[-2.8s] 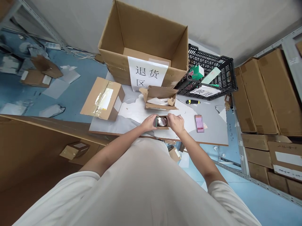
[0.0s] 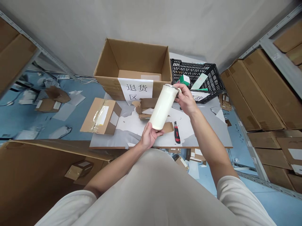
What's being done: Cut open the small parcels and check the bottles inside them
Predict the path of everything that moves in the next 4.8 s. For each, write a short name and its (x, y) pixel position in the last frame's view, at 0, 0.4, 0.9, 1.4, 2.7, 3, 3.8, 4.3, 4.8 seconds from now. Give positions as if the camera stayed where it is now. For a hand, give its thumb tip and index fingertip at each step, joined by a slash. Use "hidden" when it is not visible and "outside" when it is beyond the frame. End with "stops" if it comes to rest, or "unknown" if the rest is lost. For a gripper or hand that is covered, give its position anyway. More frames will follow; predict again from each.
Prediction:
green and white product box: (164, 129) (164, 129) (164, 129) (164, 129) (156, 130) (154, 130) (153, 130) (167, 114) (201, 79)
cream white bottle: (163, 107) (166, 107) (165, 108) (168, 117) hidden hidden hidden hidden hidden
left hand: (151, 121)/(159, 120) (159, 126)/(154, 118) (148, 118)/(160, 120) (152, 142)/(143, 123) (156, 134)/(155, 125) (157, 137)/(154, 124) (155, 139)/(152, 121) (153, 133)/(150, 118) (147, 120)/(147, 116)
right hand: (178, 93)/(173, 87) (173, 94)/(175, 89) (176, 95)/(176, 90) (177, 114)/(177, 103) (169, 129)/(171, 120) (155, 136)/(152, 128) (157, 138)/(150, 130) (172, 118)/(169, 105) (204, 76)/(216, 70)

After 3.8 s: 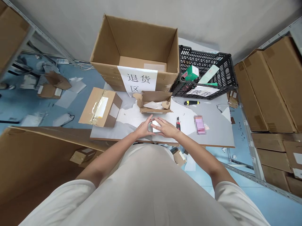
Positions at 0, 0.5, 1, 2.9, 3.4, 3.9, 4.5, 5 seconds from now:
green and white product box: (155, 126) (171, 111) (213, 72) (203, 76) stops
torn cardboard parcel with paper padding: (155, 102) (155, 102) (155, 102) (181, 134) (213, 192) hidden hidden hidden
left hand: (156, 136)/(154, 116) (155, 129)/(152, 113) (149, 115)/(149, 112) (162, 136)/(163, 122) (195, 175)/(203, 167) (193, 157)/(195, 150) (102, 133)/(99, 133) (100, 124)/(92, 122)
right hand: (158, 135)/(151, 126) (176, 115)/(174, 101) (217, 69)/(233, 62) (179, 153)/(190, 148) (196, 203)/(204, 212) (198, 174)/(200, 169) (149, 115)/(147, 109) (111, 103)/(112, 94)

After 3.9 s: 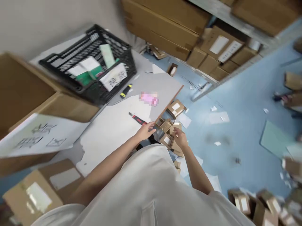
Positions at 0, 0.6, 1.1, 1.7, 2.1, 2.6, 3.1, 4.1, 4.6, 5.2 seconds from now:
taped cardboard parcel with white labels: (45, 191) (45, 191) (44, 199) (100, 142) (109, 138) (107, 142) (106, 139) (105, 142) (108, 143) (110, 142)
left hand: (155, 130)/(155, 123) (67, 213)/(71, 213) (50, 214)/(46, 219) (90, 164)/(80, 159) (103, 159)/(96, 154) (87, 161)/(90, 157) (104, 163)/(89, 157) (88, 162)/(86, 159) (92, 164)/(90, 160) (102, 166)/(94, 161)
right hand: (173, 133)/(173, 128) (93, 146)/(86, 143) (41, 184)/(32, 176) (118, 141)/(120, 134) (125, 138)/(122, 129) (116, 129)/(119, 126) (123, 141)/(119, 123) (113, 129)/(114, 126) (117, 131)/(118, 128) (127, 135)/(123, 128)

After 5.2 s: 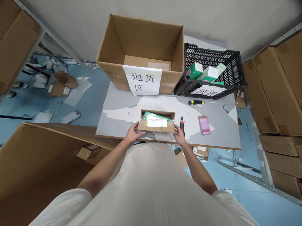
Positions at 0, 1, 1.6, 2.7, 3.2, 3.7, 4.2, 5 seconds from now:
red and black utility knife: (182, 126) (182, 126) (182, 126) (187, 123) (147, 116) (144, 115) (181, 119) (190, 125)
left hand: (144, 131)/(140, 122) (143, 128)/(141, 122) (143, 125)/(142, 124) (148, 125)/(144, 117) (149, 128)/(152, 124) (148, 128)/(151, 123) (148, 128)/(151, 123) (153, 131)/(152, 110)
right hand: (172, 132)/(173, 124) (174, 127)/(172, 123) (172, 125)/(170, 125) (183, 130)/(186, 124) (162, 121)/(153, 115) (161, 119)/(150, 115) (194, 124)/(180, 119) (184, 131)/(183, 125)

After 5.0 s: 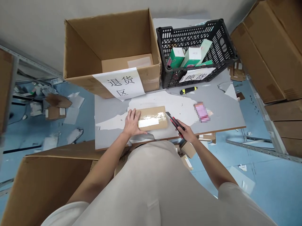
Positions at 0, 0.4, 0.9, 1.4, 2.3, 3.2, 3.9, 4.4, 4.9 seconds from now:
taped cardboard parcel with white labels: (152, 119) (152, 119) (152, 119) (148, 115) (150, 113) (145, 116) (146, 117) (146, 117) (143, 118)
red and black utility knife: (176, 124) (177, 124) (189, 128) (169, 110) (167, 126) (166, 118) (168, 123) (172, 130) (165, 118)
left hand: (147, 133)/(141, 112) (147, 132)/(141, 112) (148, 133)/(141, 112) (130, 119)/(131, 119) (140, 104)/(137, 98) (143, 130)/(134, 111) (144, 130)/(134, 111) (144, 131)/(135, 111) (137, 130)/(128, 122)
right hand: (178, 126)/(177, 119) (180, 130)/(176, 121) (189, 132)/(187, 126) (170, 109)/(169, 110) (169, 127)/(169, 126) (170, 122)/(171, 114) (174, 127)/(170, 119) (177, 134)/(173, 125) (162, 127)/(165, 120)

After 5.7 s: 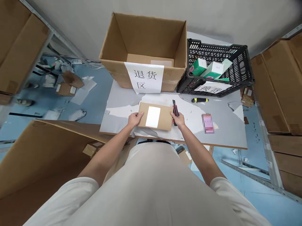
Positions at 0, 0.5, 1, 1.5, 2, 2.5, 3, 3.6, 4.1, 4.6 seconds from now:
red and black utility knife: (175, 112) (175, 126) (179, 116) (179, 116) (179, 113) (178, 124) (176, 122) (174, 120) (172, 120) (172, 124)
left hand: (143, 113)/(141, 117) (141, 127)/(140, 121) (140, 116)/(141, 115) (142, 117)/(142, 114) (140, 113)/(141, 110) (142, 125)/(144, 99) (144, 126)/(144, 101) (145, 125)/(144, 101) stops
right hand: (170, 112)/(175, 115) (169, 130)/(173, 130) (174, 121)/(177, 121) (176, 120)/(178, 120) (175, 117)/(177, 116) (179, 132)/(181, 122) (178, 131)/(179, 121) (176, 132)/(176, 121) (175, 136)/(174, 123) (174, 140)/(173, 125)

